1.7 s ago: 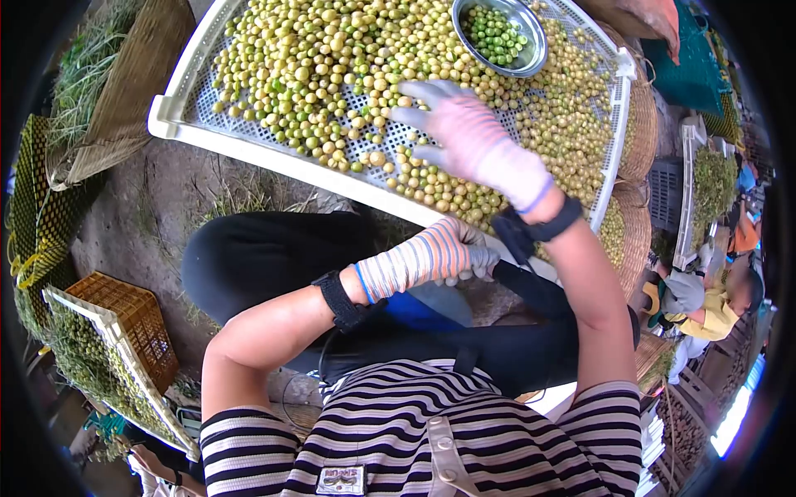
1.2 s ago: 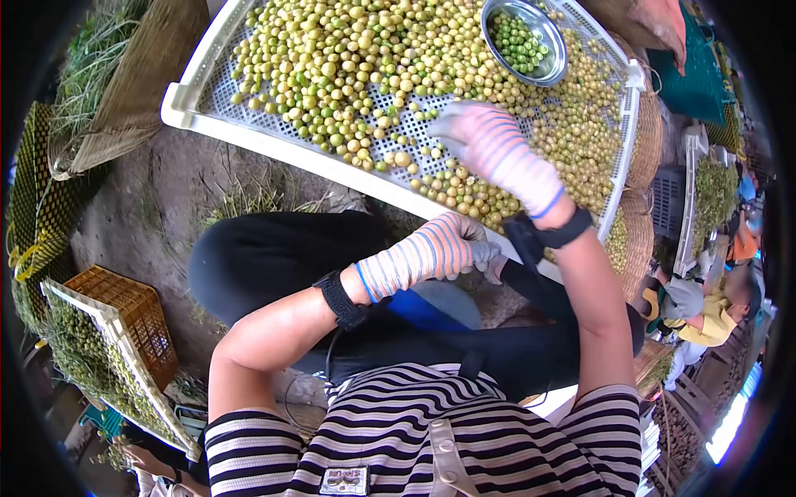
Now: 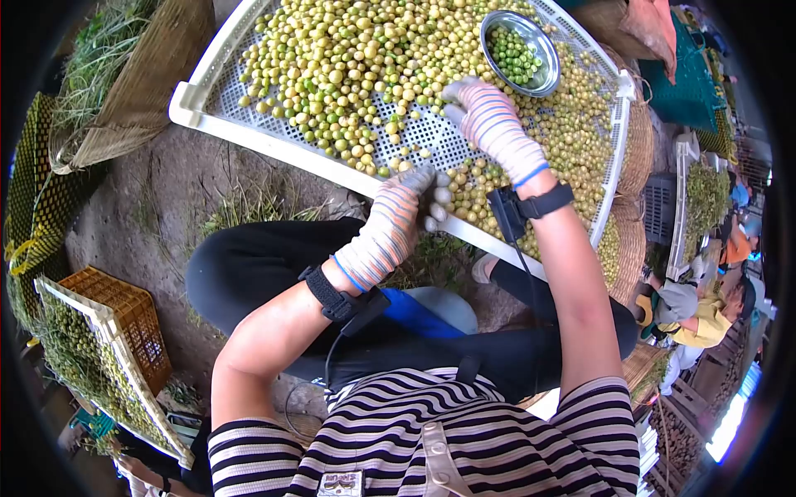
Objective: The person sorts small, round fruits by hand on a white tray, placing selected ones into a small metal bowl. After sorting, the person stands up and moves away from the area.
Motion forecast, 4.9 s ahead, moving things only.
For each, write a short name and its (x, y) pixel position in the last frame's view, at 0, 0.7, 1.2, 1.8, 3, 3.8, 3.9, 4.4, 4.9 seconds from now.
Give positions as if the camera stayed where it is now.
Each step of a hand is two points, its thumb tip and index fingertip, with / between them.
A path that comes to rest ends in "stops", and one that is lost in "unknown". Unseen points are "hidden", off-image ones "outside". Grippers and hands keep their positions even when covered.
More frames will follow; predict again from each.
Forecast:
handful of small green fruits: hidden hidden hidden (432, 181) (446, 182) (446, 176) (446, 176) (457, 172) (445, 175)
left hand: (424, 165)/(441, 180) (441, 157)/(451, 167) (461, 182)/(459, 195) (443, 152)/(453, 161) (453, 154)/(458, 151) (455, 148)/(465, 154) (456, 148)/(465, 152) (459, 144)/(472, 155) (453, 145)/(466, 153)
right hand: (446, 110)/(448, 99) (454, 171)/(447, 156) (471, 195)/(469, 195) (489, 171)/(491, 139) (500, 136)/(504, 130) (506, 128)/(514, 118) (509, 129)/(514, 123) (495, 153)/(482, 151) (489, 109)/(487, 92)

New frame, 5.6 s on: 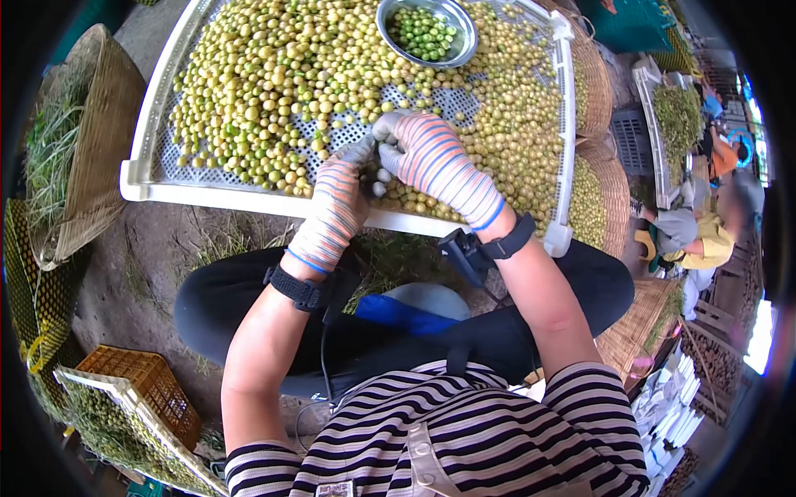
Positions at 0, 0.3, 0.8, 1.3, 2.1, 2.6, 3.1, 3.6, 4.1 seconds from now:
handful of small green fruits: (369, 175) (354, 165) (326, 147) (322, 147) (335, 157) (304, 148) (284, 145) (340, 162) (333, 162)
left hand: (366, 138)/(376, 145) (388, 150)/(391, 159) (316, 109)/(338, 118) (310, 112)/(332, 119) (320, 122)/(342, 130) (284, 113)/(308, 119) (265, 114)/(285, 118) (328, 125)/(346, 134) (326, 139)/(339, 133)
right hand: (384, 148)/(385, 134) (399, 161)/(387, 139) (364, 136)/(348, 103) (437, 95)/(423, 78) (369, 144)/(373, 131) (391, 161)/(388, 154) (393, 94)/(387, 88) (340, 133)/(343, 137) (333, 95)/(329, 89)

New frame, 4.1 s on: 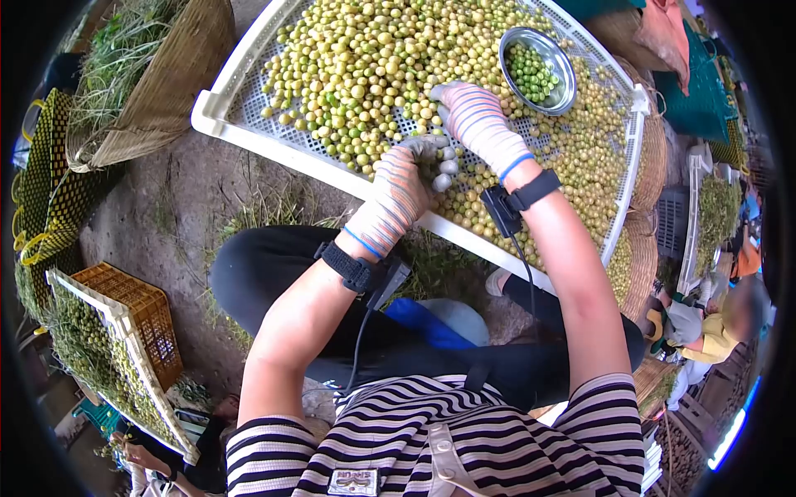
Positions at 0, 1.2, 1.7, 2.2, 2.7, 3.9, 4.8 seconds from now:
handful of small green fruits: (430, 166) (405, 149) (339, 126) (354, 134) (323, 126) (299, 128) hidden
left hand: (431, 143)/(444, 142) (382, 114)/(407, 127) (318, 95)/(341, 101) (330, 97)/(361, 108) (302, 92)/(324, 99) (280, 98)/(300, 101) (379, 113)/(385, 116)
right hand: (441, 103)/(437, 96) (419, 121)/(421, 113) (406, 117)/(404, 110) (384, 116)/(385, 110) (395, 150)/(395, 132) (374, 129)/(375, 124) (384, 127)/(395, 125)

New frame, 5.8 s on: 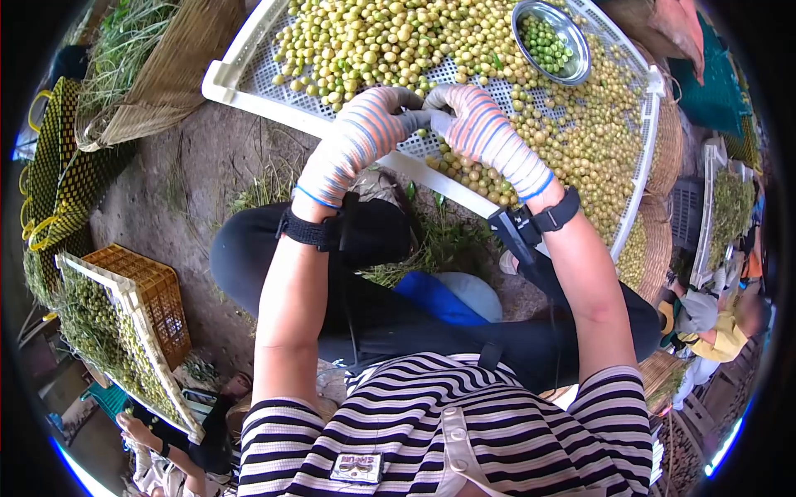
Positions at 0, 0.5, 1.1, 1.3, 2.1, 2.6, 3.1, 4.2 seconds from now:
handful of small green fruits: hidden hidden (359, 96) (343, 93) (368, 102) (381, 105) (379, 100) (390, 101)
left hand: (430, 117)/(419, 108) (360, 75)/(355, 74) (350, 59)/(372, 74) (338, 57)/(356, 71) (370, 68)/(385, 72) (378, 72)/(395, 79) (380, 66)/(395, 77) (369, 61)/(405, 76)
right hand: (428, 118)/(430, 114) (399, 141)/(395, 132) (396, 66)/(397, 57) (427, 100)/(423, 88) (423, 79)/(430, 67) (406, 67)/(412, 66) (432, 84)/(437, 76) (429, 66)/(432, 61)

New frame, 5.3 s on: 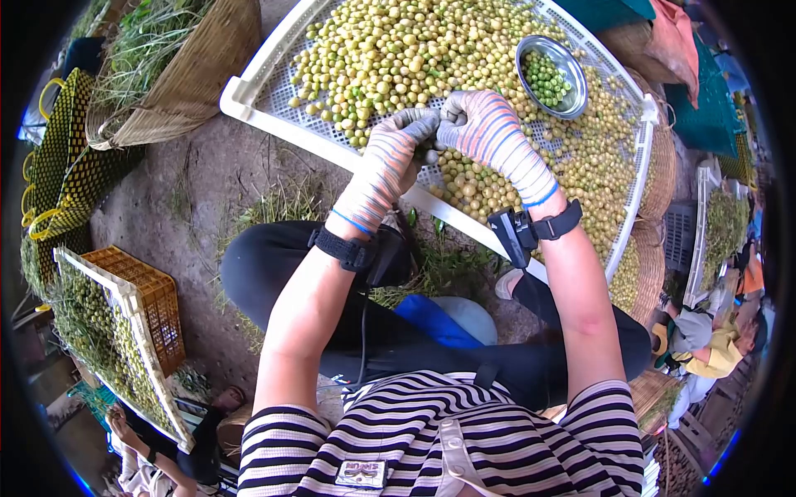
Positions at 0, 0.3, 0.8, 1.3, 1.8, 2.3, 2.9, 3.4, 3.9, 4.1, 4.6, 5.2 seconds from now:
white perforated plastic tray: (463, 88) (463, 88) (463, 88) (463, 88) (463, 88) (463, 88) (463, 88) (463, 88) (463, 88) (463, 88) (463, 88) (478, 102)
handful of small green fruits: (419, 147) (419, 147) (441, 131) (550, 69) hidden hidden hidden hidden hidden hidden hidden hidden
left hand: (433, 117)/(436, 119) (430, 113)/(434, 116) (454, 100)/(458, 102) (559, 57)/(550, 46) (430, 191)/(425, 150) (377, 103)/(380, 108) (342, 77)/(358, 86) (417, 95)/(408, 112) (462, 131)/(470, 149) (471, 139)/(472, 154) (319, 72)/(336, 80) (354, 178)/(353, 172)
right hand: (439, 133)/(450, 125) (452, 119)/(466, 120) (450, 234)/(458, 228) (503, 229)/(496, 217) (459, 154)/(438, 117) (435, 123)/(431, 120) (398, 98)/(399, 95) (431, 89)/(429, 89) (509, 133)/(501, 135) (480, 142)/(475, 143) (393, 99)/(385, 84) (452, 226)/(460, 208)

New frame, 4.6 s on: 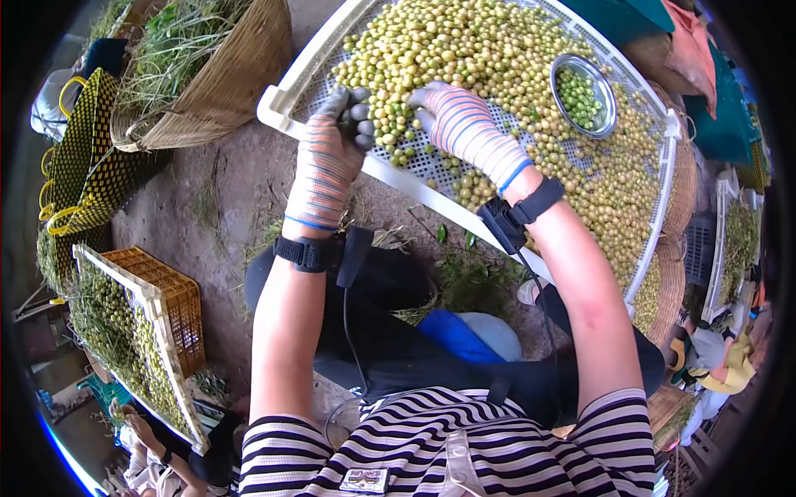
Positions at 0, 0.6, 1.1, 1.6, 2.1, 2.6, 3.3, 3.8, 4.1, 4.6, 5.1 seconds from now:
white perforated plastic tray: (493, 103) (503, 119) (486, 141) stops
left hand: (349, 91)/(366, 99) (383, 195)/(382, 189) (407, 199)/(404, 188) (362, 157)/(375, 169) (329, 145)/(345, 157) (320, 145)/(337, 148) (357, 154)/(374, 156) (370, 159)/(387, 160) (400, 166)/(413, 173) (439, 176)/(447, 174) (443, 198)/(440, 179)
right hand: (421, 118)/(413, 102) (478, 243)/(486, 226) (467, 220)/(470, 212) (413, 189)/(420, 179) (398, 195)/(407, 187) (389, 170)/(385, 162) (440, 249)/(445, 243) (463, 253)/(471, 247) (469, 224)/(483, 212) (475, 182)/(480, 184) (474, 267)/(479, 263)

